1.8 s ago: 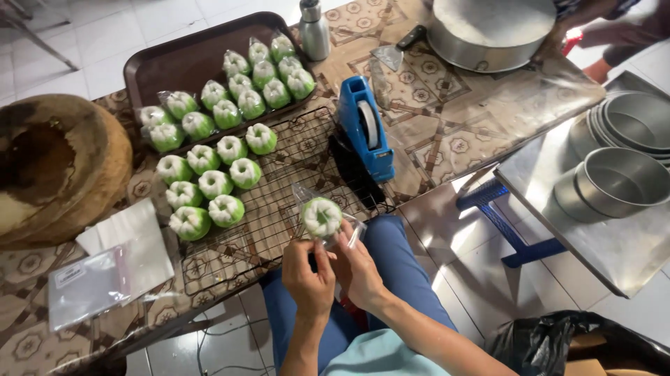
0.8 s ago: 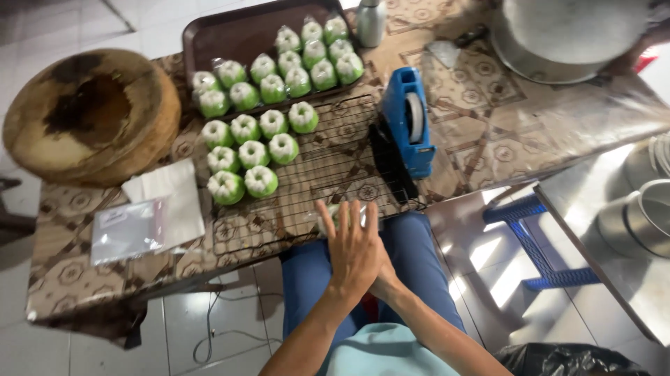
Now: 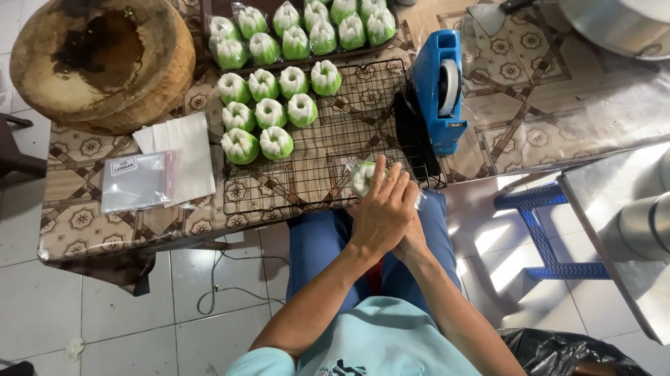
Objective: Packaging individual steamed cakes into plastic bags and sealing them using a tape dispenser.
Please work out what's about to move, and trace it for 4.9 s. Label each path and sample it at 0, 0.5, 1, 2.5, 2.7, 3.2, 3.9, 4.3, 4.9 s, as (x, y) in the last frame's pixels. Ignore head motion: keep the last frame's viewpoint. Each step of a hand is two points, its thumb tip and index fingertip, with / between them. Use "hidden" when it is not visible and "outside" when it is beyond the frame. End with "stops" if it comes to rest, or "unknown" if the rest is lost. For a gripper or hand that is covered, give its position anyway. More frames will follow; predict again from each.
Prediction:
green and white cake in a clear plastic bag: (367, 179) (387, 170) (400, 166) (395, 222) (394, 223) stops
left hand: (362, 212)/(377, 171) (411, 195)/(408, 178) (397, 197)/(400, 179) (317, 150)/(291, 123) (319, 152)/(295, 124) (322, 153)/(297, 124) (321, 141)/(295, 112) (316, 136)/(290, 105) (312, 130)/(295, 103)
right hand: (380, 211)/(371, 203) (398, 186)/(394, 173) (407, 175)/(402, 167) (419, 227)/(391, 215) (418, 229)/(388, 213) (418, 230)/(387, 216) stops

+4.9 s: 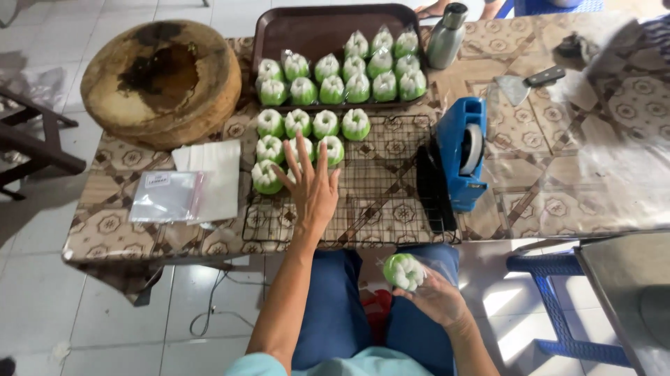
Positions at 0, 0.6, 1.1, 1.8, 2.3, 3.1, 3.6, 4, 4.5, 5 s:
green and white cake in a clear plastic bag: (403, 272) (403, 273) (403, 274) (400, 292) (387, 317) (388, 265) (381, 245) (374, 235) (371, 236) (363, 233)
left hand: (338, 168)/(327, 141) (341, 173)/(323, 143) (336, 176)/(317, 149) (394, 256)/(399, 254) (398, 290)/(407, 287) (388, 298)/(388, 236) (355, 248)/(387, 215) (346, 229)/(372, 212) (338, 224)/(366, 209) (329, 223)/(356, 208)
right hand: (429, 281)/(401, 264) (428, 281)/(398, 263) (427, 282)/(398, 265) (427, 294)/(405, 279) (401, 305)/(393, 300) (410, 261)/(393, 255) (396, 242)/(384, 234) (403, 245)/(404, 234) (411, 245)/(419, 239) (407, 236)/(409, 234)

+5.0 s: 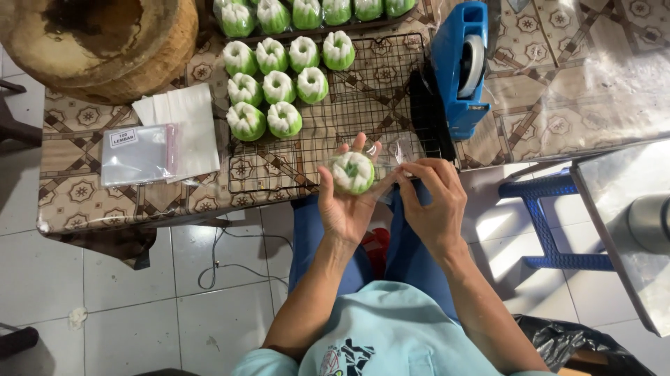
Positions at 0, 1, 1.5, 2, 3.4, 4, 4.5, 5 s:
green and white cake in a clear plastic bag: (353, 172) (348, 172) (351, 173) (358, 174) (328, 169) stops
left hand: (315, 165)/(343, 146) (315, 167)/(338, 145) (320, 167)/(343, 147) (324, 165)/(348, 152) (327, 167)/(320, 147) (329, 168)/(322, 148) (337, 174)/(326, 158) (336, 173)/(328, 154)
right hand: (401, 171)/(403, 167) (396, 169)/(397, 170) (409, 168)/(405, 172) (418, 171)/(412, 172) (392, 173)/(401, 158) (411, 144)/(410, 142) (447, 37)/(446, 45) (428, 31)/(439, 31)

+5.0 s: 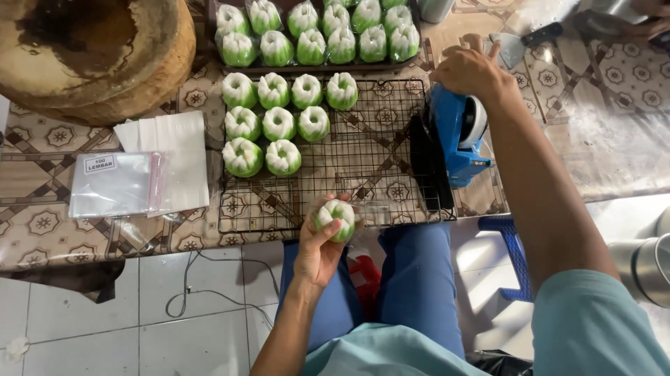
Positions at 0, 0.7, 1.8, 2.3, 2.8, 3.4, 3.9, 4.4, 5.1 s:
green and white cake in a clear plastic bag: (335, 219) (345, 202) (386, 248) (389, 255) (395, 259) (388, 258) (386, 264) (390, 275) (395, 276)
left hand: (340, 222)/(331, 200) (332, 199)/(335, 176) (368, 226)/(375, 225) (369, 227)/(371, 234) (378, 227)/(382, 239) (375, 225)/(379, 233) (373, 222)/(381, 235) (389, 232)/(395, 245) (394, 235)/(396, 251)
right hand: (430, 77)/(440, 78) (422, 155)/(422, 151) (412, 235)/(410, 235) (415, 235)/(418, 241) (415, 234)/(422, 222) (416, 230)/(412, 235) (417, 234)/(412, 238) (411, 247)/(405, 247) (400, 244)/(399, 239)

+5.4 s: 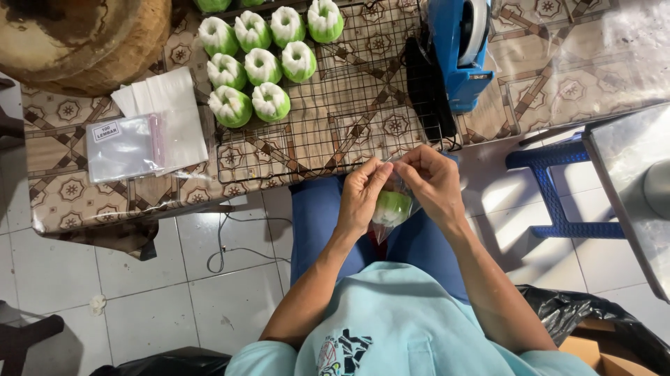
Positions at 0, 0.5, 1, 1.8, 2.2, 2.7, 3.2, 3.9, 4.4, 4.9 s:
green and white cake in a clear plastic bag: (392, 206) (396, 202) (390, 191) (385, 189) (389, 189) (388, 188) (384, 189) (389, 193) (388, 201) (393, 202)
left hand: (387, 164)/(390, 182) (392, 158)/(399, 167) (382, 152)/(389, 162) (368, 151)/(379, 159) (371, 151)/(380, 160) (372, 149)/(382, 160) (371, 149)/(380, 164) (385, 156)/(376, 173) (378, 152)/(371, 177) (382, 147)/(379, 140)
right hand: (398, 164)/(398, 167) (407, 152)/(406, 156) (415, 174)/(421, 160) (409, 174)/(409, 174) (419, 164)/(417, 175) (409, 188)/(406, 164) (391, 184)/(394, 161) (378, 206)/(389, 176) (380, 214)/(388, 178) (387, 214)/(397, 173)

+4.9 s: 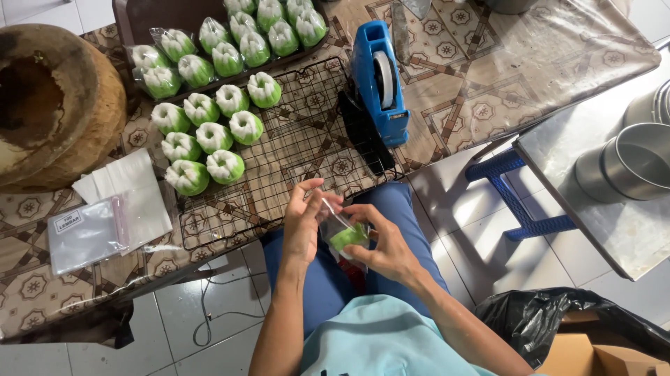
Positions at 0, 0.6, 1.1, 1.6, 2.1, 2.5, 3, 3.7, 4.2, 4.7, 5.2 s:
green and white cake in a clear plastic bag: (348, 239) (365, 228) (365, 223) (367, 228) (366, 229) (368, 235) (369, 241) (375, 235) (367, 237) (369, 228) (373, 227)
left hand: (325, 192)/(325, 185) (357, 214)/(360, 206) (355, 202)/(350, 212) (360, 206)/(360, 212) (361, 204)/(363, 204) (364, 213)/(362, 205) (365, 226)/(368, 217) (361, 219)/(370, 231) (353, 214)/(358, 233) (345, 214)/(355, 219) (378, 248)/(387, 220)
right hand: (345, 252)/(347, 212) (360, 238)/(364, 211) (362, 233)/(369, 210) (364, 208)/(368, 213) (364, 209)/(367, 218) (370, 218)/(370, 193) (363, 228)/(360, 222) (372, 213)/(384, 233) (375, 216)/(362, 212) (362, 247)/(354, 210) (375, 226)/(361, 204)

